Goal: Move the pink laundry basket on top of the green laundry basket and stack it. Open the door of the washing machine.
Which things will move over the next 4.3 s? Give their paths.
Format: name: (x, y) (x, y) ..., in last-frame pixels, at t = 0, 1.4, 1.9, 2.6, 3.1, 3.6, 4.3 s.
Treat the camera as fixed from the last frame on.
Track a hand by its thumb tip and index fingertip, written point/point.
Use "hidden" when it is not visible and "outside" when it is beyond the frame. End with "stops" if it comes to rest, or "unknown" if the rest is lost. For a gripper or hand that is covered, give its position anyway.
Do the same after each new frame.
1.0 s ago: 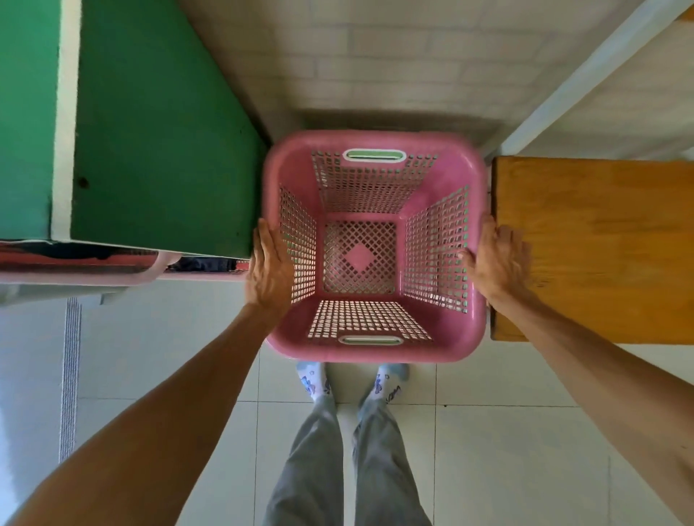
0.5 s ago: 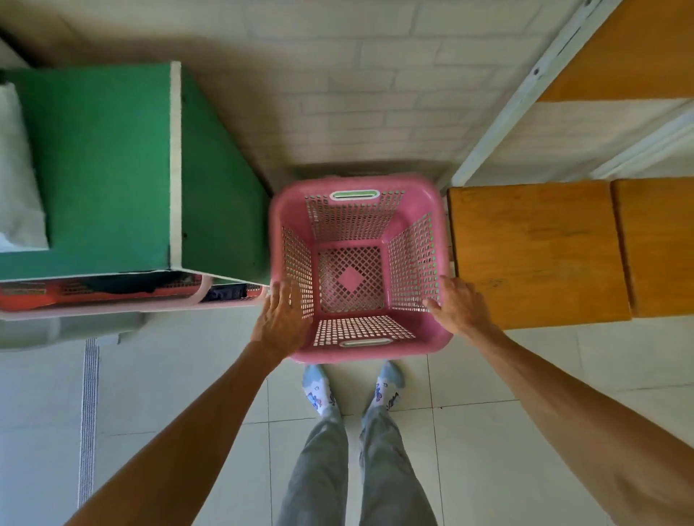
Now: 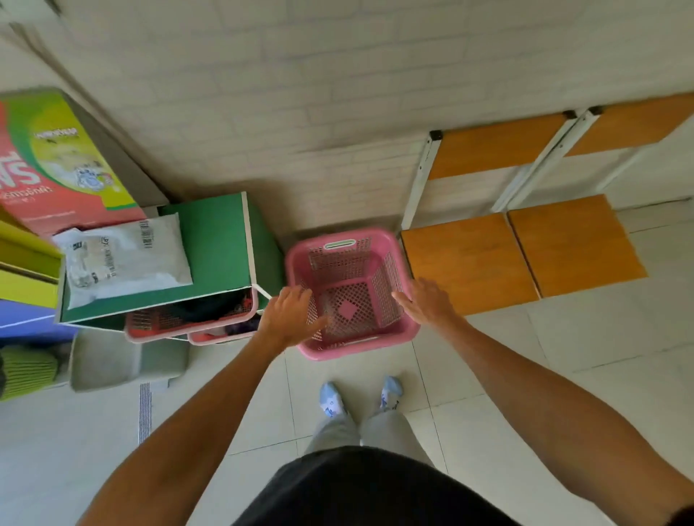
left hand: (331, 316)/(308, 293) outside outside outside outside outside outside
right hand: (392, 291)/(411, 288) outside outside outside outside outside outside

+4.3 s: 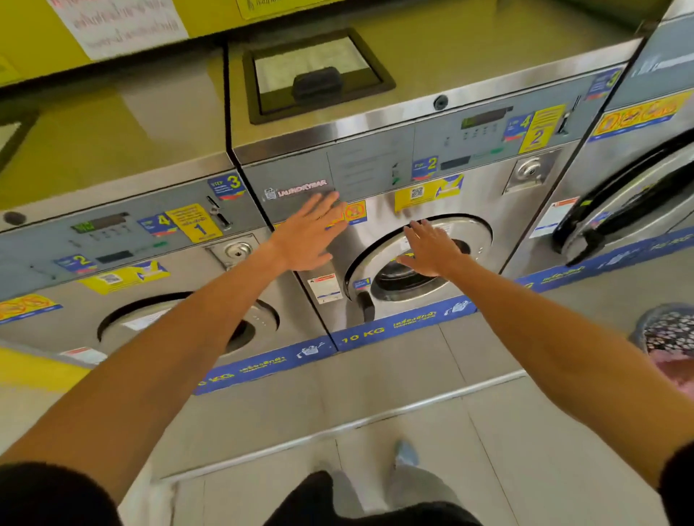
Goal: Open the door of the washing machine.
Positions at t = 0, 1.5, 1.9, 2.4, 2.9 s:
round steel washing machine door: (418, 264) (442, 294) (461, 304) (468, 307) (475, 309)
left hand: (331, 256)/(343, 216) (313, 242)/(340, 206) (317, 249)/(339, 206) (325, 262)/(340, 204) (333, 282)/(327, 226)
right hand: (400, 256)/(408, 227) (437, 298)/(452, 268) (450, 315)/(472, 282) (464, 323)/(483, 287) (483, 336)/(498, 288)

